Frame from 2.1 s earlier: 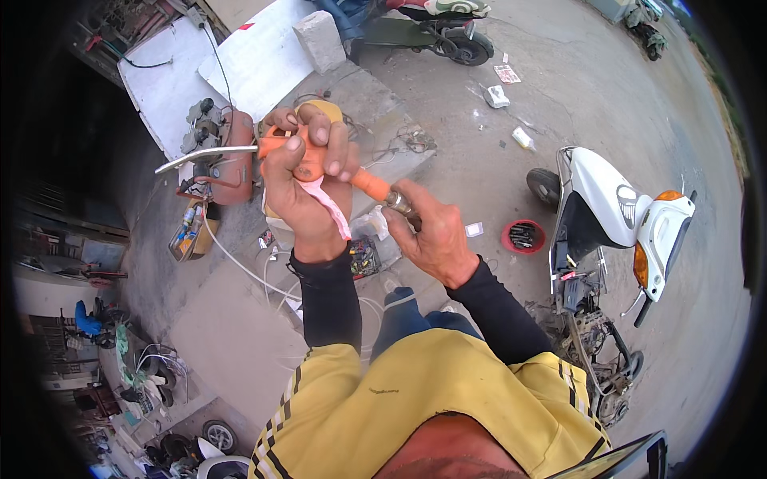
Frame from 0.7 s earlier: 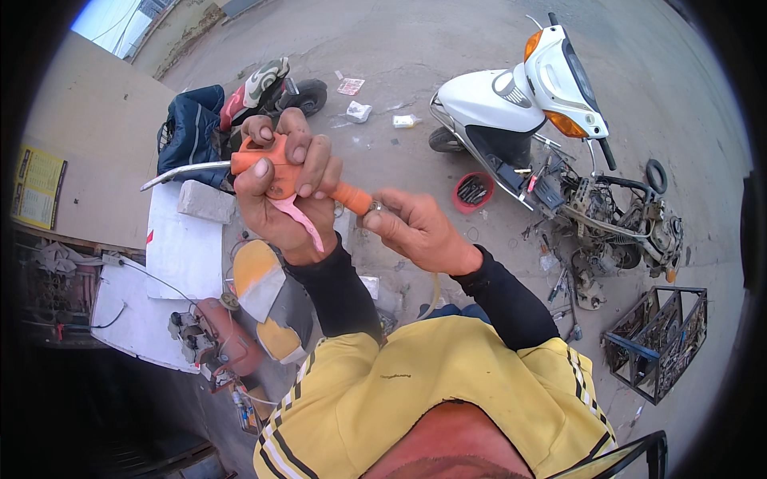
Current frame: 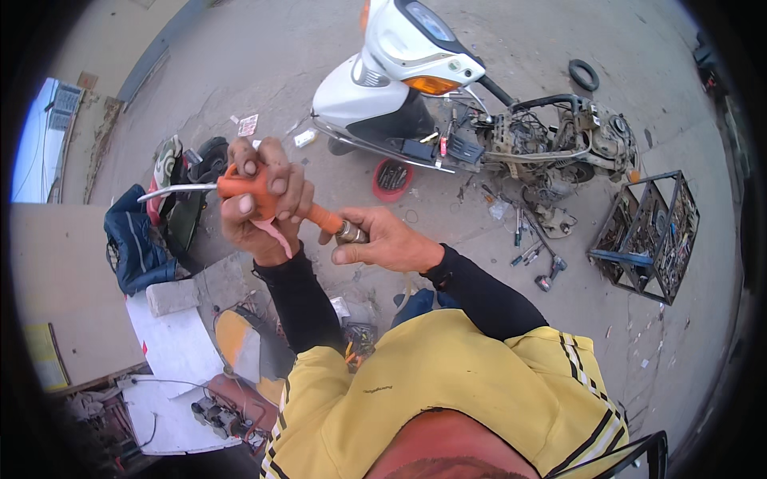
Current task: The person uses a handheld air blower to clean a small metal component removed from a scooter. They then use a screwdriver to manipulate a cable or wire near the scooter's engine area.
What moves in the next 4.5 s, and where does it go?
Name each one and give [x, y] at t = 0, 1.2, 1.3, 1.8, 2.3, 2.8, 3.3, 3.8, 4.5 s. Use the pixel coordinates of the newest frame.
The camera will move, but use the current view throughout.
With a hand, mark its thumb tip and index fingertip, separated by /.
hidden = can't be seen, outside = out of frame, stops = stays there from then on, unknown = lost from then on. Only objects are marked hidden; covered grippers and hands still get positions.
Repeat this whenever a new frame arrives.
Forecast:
orange air blow gun: [258, 192] [608, 203] [609, 204] [592, 216] [559, 213] [557, 221] [565, 229] [561, 220] [551, 220]
translucent air hose: hidden [503, 243] [505, 243] [526, 255] [527, 240] [531, 255] [534, 260] [535, 248] [533, 267]
left hand: [239, 202]/[245, 174] [427, 236]/[429, 234] [430, 231]/[433, 230] [467, 253]/[468, 253] [527, 188]/[523, 185] [534, 182]/[532, 185] [480, 204]/[480, 206] [442, 283]/[444, 285] [424, 246]/[421, 245]
right hand: [332, 260]/[323, 239] [605, 211]/[590, 199] [604, 211]/[587, 198] [583, 219]/[575, 215] [552, 218]/[550, 217] [551, 229]/[551, 226] [559, 236]/[558, 234] [553, 227]/[551, 224] [546, 229]/[542, 231]

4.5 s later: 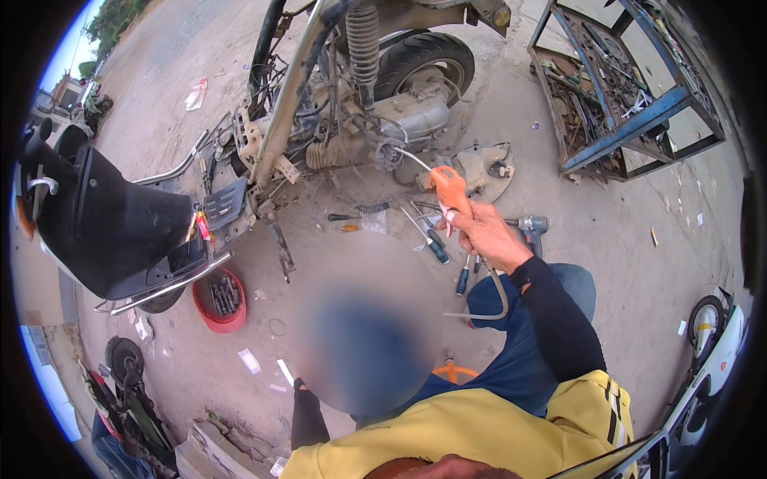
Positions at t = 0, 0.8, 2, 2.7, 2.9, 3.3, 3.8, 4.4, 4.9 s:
orange air blow gun: [451, 189] [440, 187] [438, 185] [437, 182] [437, 182] [437, 180] [434, 181] [443, 171] [440, 171]
translucent air hose: [477, 317] [463, 313] [459, 312] [454, 310] [455, 308] [457, 308] [455, 306] [472, 307] [474, 308]
left hand: [318, 350]/[318, 350] [364, 140]/[377, 159] [380, 141]/[388, 142] [380, 141]/[389, 141] [380, 142]/[390, 141] [378, 140]/[388, 140] [376, 141]/[387, 141] stops
right hand: [452, 218]/[448, 226] [445, 212]/[451, 209] [443, 209]/[455, 208] [443, 207]/[458, 206] [442, 207]/[457, 205] [446, 203]/[460, 203] [446, 208]/[456, 202] [450, 195]/[460, 201] [451, 198]/[456, 204]

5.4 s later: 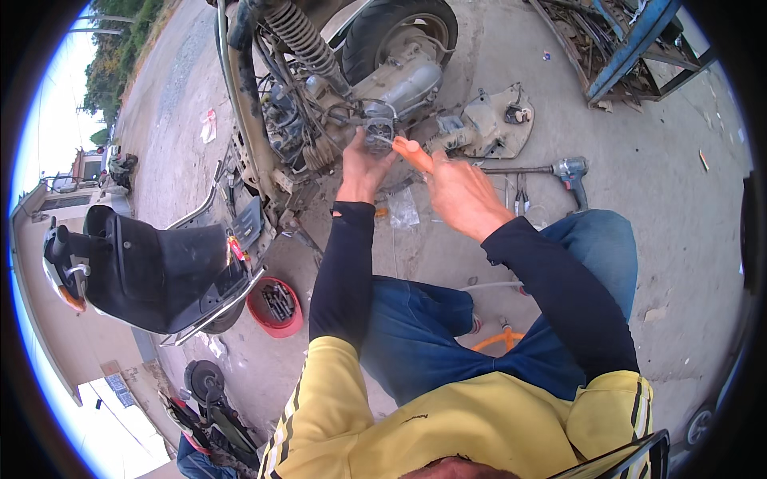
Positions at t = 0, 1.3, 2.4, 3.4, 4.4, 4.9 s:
orange air blow gun: [412, 153] [407, 149] [410, 149] [419, 146] [437, 144] [432, 145]
right hand: [434, 178]/[444, 172] [426, 174]/[438, 165] [428, 171]/[440, 163] [440, 171]/[451, 163] [457, 170]/[465, 161] [456, 171]/[463, 163]

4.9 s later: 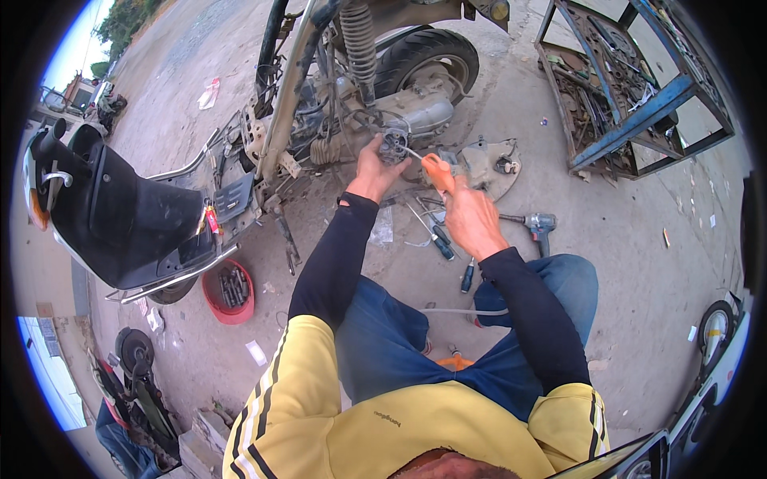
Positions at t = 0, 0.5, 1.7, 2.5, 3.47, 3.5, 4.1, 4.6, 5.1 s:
orange air blow gun: [437, 171] [437, 171] [455, 165] [443, 175] [445, 171] [444, 170] [446, 170] [447, 167] [445, 176]
left hand: [378, 135]/[390, 135] [379, 135]/[392, 134] [376, 132]/[389, 137] [382, 130]/[391, 134] [390, 129]/[378, 147] [390, 129]/[377, 147] [391, 129]/[380, 146] [389, 131]/[380, 146] [382, 131]/[389, 136]

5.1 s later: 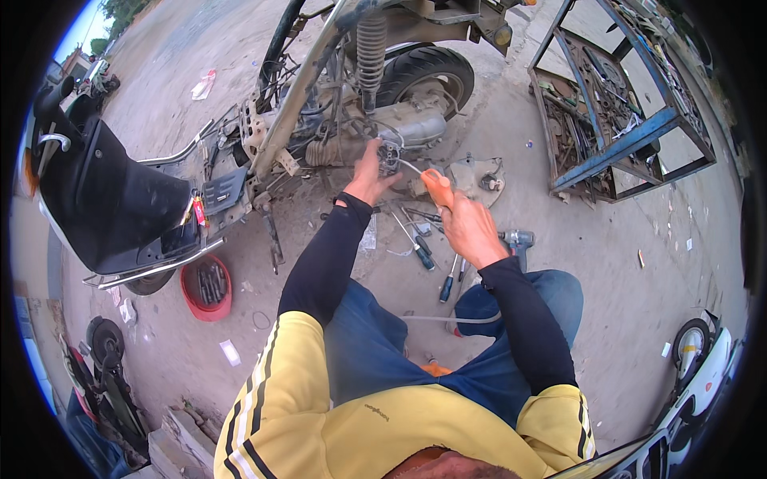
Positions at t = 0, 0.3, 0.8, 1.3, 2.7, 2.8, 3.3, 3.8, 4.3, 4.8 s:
orange air blow gun: [436, 187] [439, 185] [440, 187] [438, 184] [436, 175] [438, 171] [435, 174] [438, 174] [439, 172] [453, 163]
right hand: [444, 210]/[456, 208] [446, 208]/[459, 206] [448, 209]/[460, 205] [446, 206]/[458, 204] [439, 196]/[451, 192] [441, 194]/[454, 192] [440, 196]/[452, 194] [442, 195]/[454, 193] [440, 193]/[453, 191] [450, 184]/[461, 185]

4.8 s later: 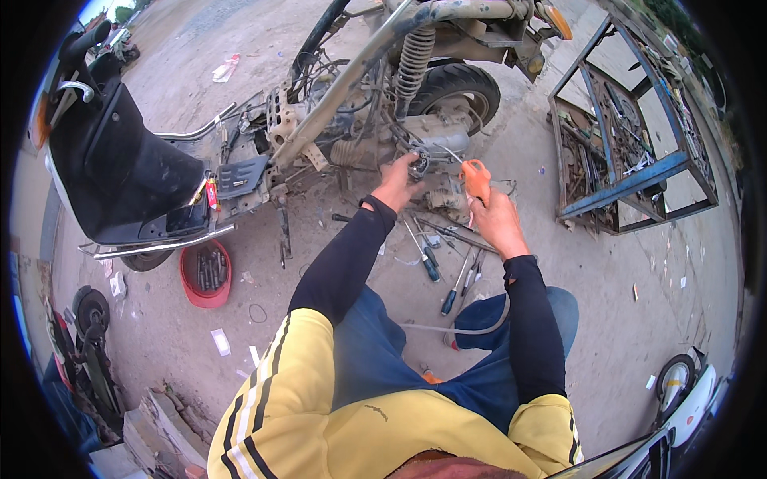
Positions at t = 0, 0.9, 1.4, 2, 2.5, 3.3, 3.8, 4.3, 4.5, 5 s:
orange air blow gun: [476, 180] [466, 178] [452, 179] [443, 178] stops
translucent air hose: [461, 331] [471, 324] [472, 315] [465, 317] [465, 318] [456, 317] [457, 317] stops
small metal carburetor: [417, 165] [393, 171] [386, 173] stops
left hand: [414, 154]/[414, 157] [373, 161]/[391, 167] [369, 161]/[385, 165] stops
right hand: [471, 200]/[481, 202] [463, 199]/[471, 201] [456, 200]/[468, 196] [446, 197]/[455, 197] [444, 197]/[453, 196] [444, 194]/[456, 192] stops

